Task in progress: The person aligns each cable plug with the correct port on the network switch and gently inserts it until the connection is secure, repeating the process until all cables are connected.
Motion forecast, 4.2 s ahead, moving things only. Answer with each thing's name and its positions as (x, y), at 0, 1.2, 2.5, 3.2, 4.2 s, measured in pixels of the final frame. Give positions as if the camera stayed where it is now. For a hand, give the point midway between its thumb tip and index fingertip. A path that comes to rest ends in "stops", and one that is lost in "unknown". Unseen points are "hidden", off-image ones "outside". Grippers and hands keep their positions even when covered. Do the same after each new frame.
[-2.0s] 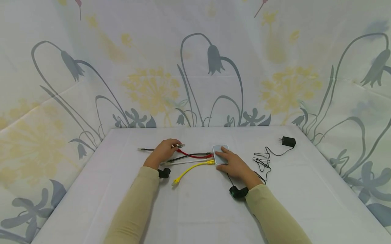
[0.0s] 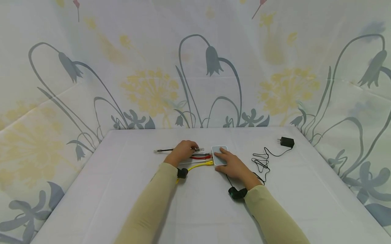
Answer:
short black ethernet cable: (170, 150) (176, 150) stops
left hand: (198, 149) (204, 151) (207, 151) stops

